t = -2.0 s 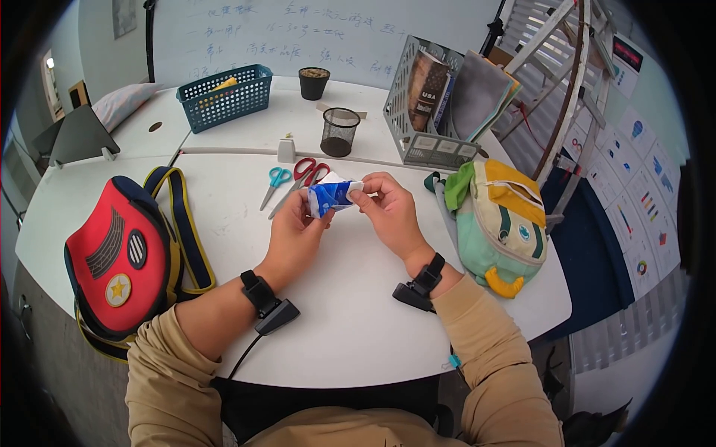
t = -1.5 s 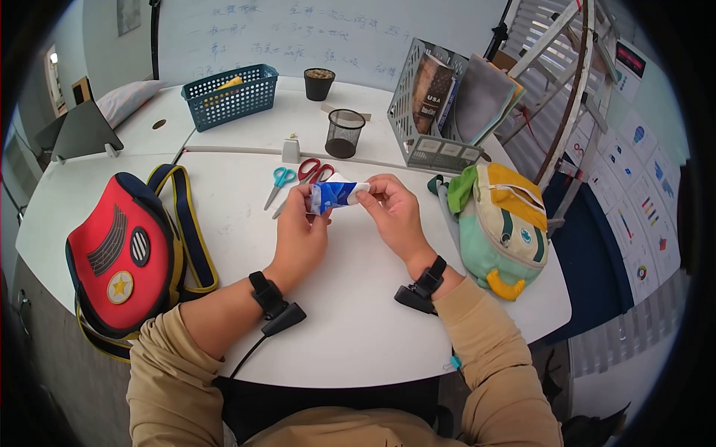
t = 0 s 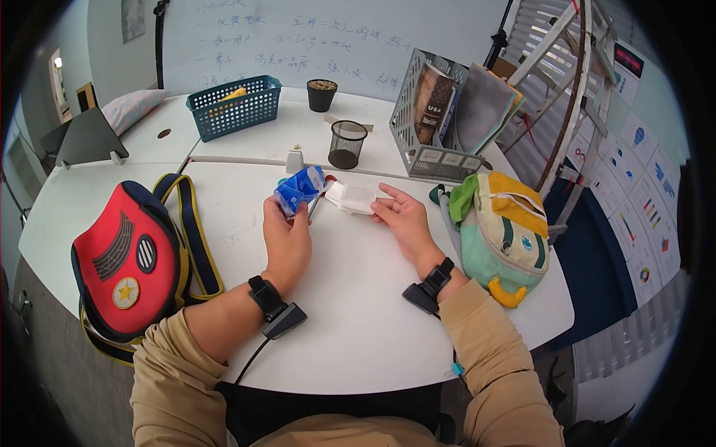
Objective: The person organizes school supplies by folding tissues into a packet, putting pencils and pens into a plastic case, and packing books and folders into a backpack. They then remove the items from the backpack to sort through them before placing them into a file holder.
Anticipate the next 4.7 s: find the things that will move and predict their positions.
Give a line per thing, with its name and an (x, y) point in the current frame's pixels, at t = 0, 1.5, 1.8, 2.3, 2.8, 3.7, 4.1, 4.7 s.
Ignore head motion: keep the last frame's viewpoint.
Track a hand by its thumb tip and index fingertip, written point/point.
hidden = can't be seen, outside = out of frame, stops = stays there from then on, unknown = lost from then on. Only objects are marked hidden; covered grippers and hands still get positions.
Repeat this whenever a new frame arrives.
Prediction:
folded white tissues: (355, 199) (336, 210) (341, 205) (335, 214) (334, 217) (333, 219) (326, 218) (328, 216)
right hand: (375, 203)/(378, 187) (358, 202)/(363, 195) (373, 187)/(371, 186) (362, 207)/(365, 192) (359, 212)/(364, 211) (377, 189)/(379, 186) (339, 241)/(333, 231) (338, 232)/(339, 226)

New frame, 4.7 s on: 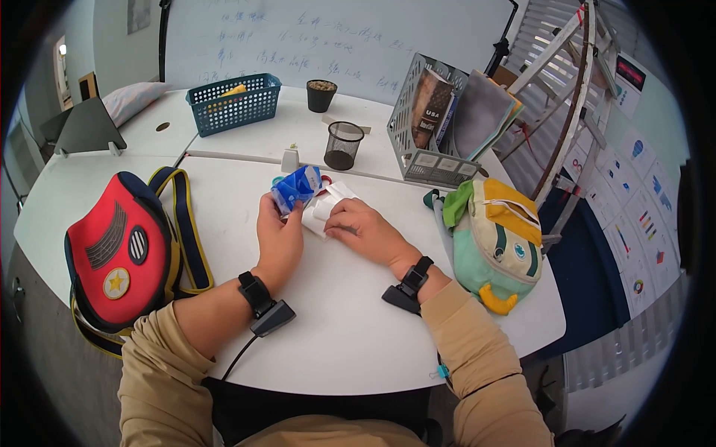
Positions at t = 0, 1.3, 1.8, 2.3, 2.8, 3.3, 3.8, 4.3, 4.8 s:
blue plastic tissue packet: (298, 188) (318, 198) (338, 204) (336, 208) (335, 170) stops
left hand: (298, 201)/(289, 196) (312, 210)/(309, 203) (325, 219)/(313, 186) (321, 220)/(318, 191) (314, 214)/(302, 194) (312, 215)/(304, 194) (313, 217)/(306, 194) stops
right hand: (330, 232)/(331, 226) (355, 195)/(347, 202) (350, 205)/(348, 218) (353, 204)/(352, 201) (379, 181)/(385, 170) (378, 187)/(378, 183) (519, 221)/(516, 217) (514, 216)/(512, 207) (520, 224)/(522, 226)

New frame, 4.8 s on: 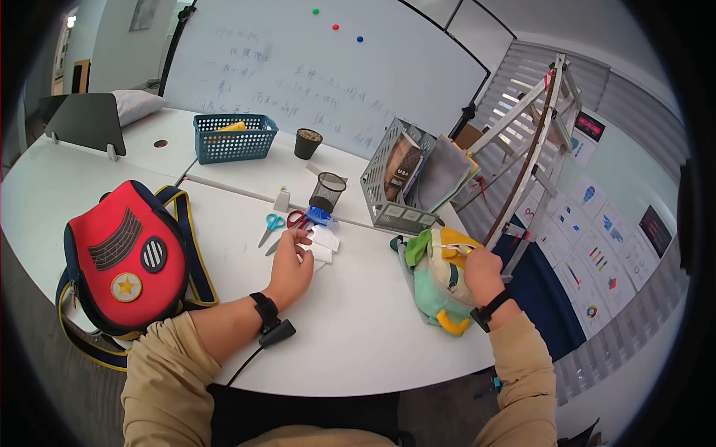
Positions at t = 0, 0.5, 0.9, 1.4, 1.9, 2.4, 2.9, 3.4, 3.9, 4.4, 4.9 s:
right hand: (470, 262)/(472, 264) (358, 254)/(360, 253) (433, 241)/(433, 236) (488, 276)/(483, 270) (481, 298)/(479, 290) (479, 288)/(478, 282) (480, 290)/(476, 287) (481, 294)/(479, 294) (491, 313)/(494, 317) (462, 305)/(467, 309) (419, 263)/(420, 273)

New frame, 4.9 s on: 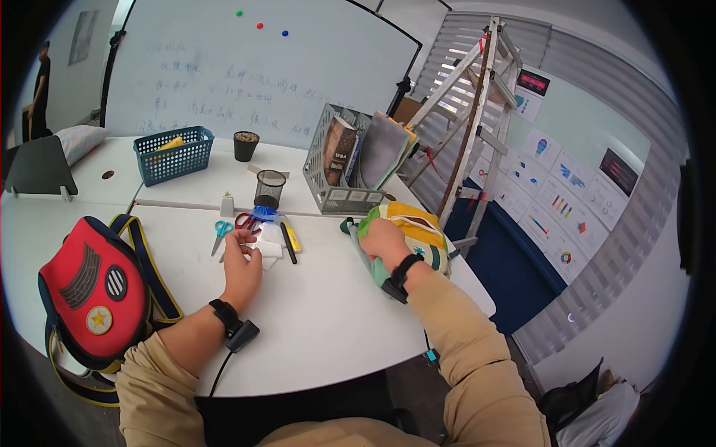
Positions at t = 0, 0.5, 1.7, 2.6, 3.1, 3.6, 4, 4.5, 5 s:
purple children's book: hidden hidden hidden (431, 274) (431, 274) (428, 274) (424, 269) (420, 270) (416, 262)
left hand: (255, 252)/(248, 234) (256, 252)/(249, 235) (253, 251)/(245, 233) (254, 252)/(246, 233) (255, 252)/(248, 234) (264, 254)/(260, 235) (269, 254)/(268, 236) (387, 305)/(412, 280) (380, 304)/(397, 286)
right hand: (370, 241)/(373, 250) (359, 237)/(369, 239) (426, 248)/(445, 226) (429, 250)/(423, 261) (424, 251)/(423, 260) (422, 255)/(417, 263) (429, 248)/(418, 261) (425, 247)/(407, 255) (438, 239)/(417, 249)

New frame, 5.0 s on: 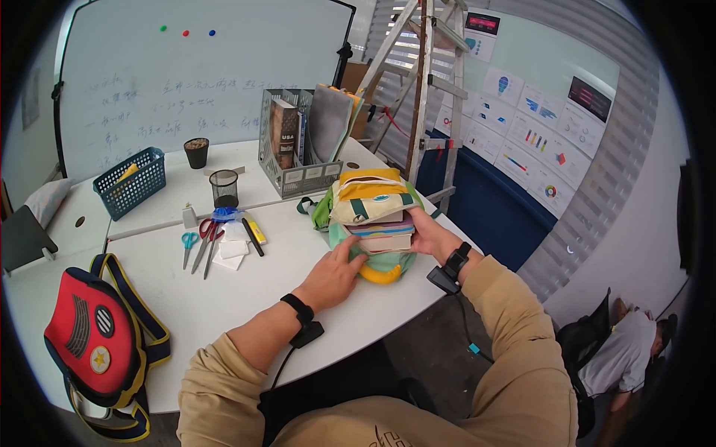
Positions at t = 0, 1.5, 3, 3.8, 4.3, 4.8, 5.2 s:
dark book with lotus cover: (384, 219) (384, 269) (283, 245) (230, 218) (277, 220) (269, 217) (269, 217)
purple children's book: (381, 227) (374, 283) (262, 308) (214, 273) (188, 252) (213, 257) (228, 246)
blue children's book: (383, 234) (377, 297) (271, 339) (233, 310) (211, 292) (216, 316) (179, 273)
red and white book: (385, 244) (377, 305) hidden (184, 202) (167, 205) (182, 202) (171, 202)
left hand: (353, 277)/(365, 256) (338, 242)/(327, 245) (246, 244)/(262, 241) (179, 232)/(189, 237) (155, 231)/(170, 234) (170, 229)/(187, 237) (152, 228)/(173, 232)
right hand: (399, 198)/(381, 213) (408, 266)/(392, 265) (421, 199)/(413, 199) (253, 223)/(254, 221) (302, 204)/(293, 213) (243, 259)/(246, 251) (263, 230)/(261, 228)

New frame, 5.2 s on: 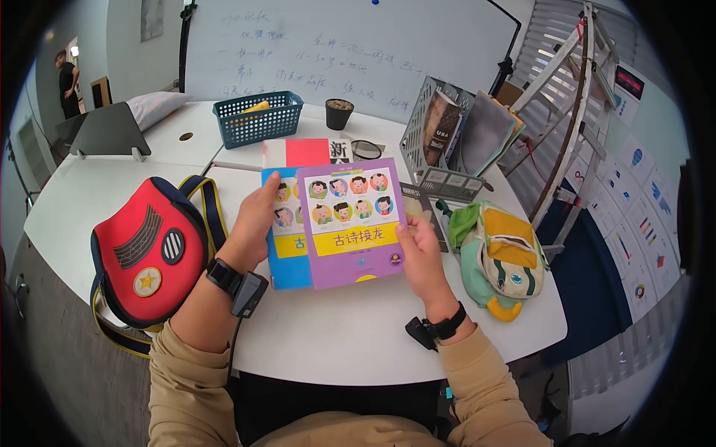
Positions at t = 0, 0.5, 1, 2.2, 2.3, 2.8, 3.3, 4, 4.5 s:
purple children's book: (354, 223) (372, 192) (302, 244) stops
blue children's book: (286, 231) (267, 180) (312, 214) (349, 230) stops
red and white book: (307, 154) (231, 125) (277, 140) (279, 180) (280, 191) (287, 194) stops
red bag with navy and yellow strap: (150, 253) (150, 253) (150, 253) (150, 253) (150, 253) (150, 253) (146, 252) (147, 250) (157, 265)
left hand: (276, 173)/(296, 186) (214, 158)/(234, 159) (263, 164)/(275, 171) (247, 174)/(260, 173) (265, 190)/(265, 195) (313, 217)/(310, 219) (190, 294)/(177, 271) (188, 248)/(196, 235) (175, 189)/(177, 169)
right hand: (401, 224)/(398, 220) (412, 191)/(406, 186) (342, 226)/(353, 216) (388, 223)/(390, 211) (386, 234)/(386, 223) (356, 270)/(352, 271) stops

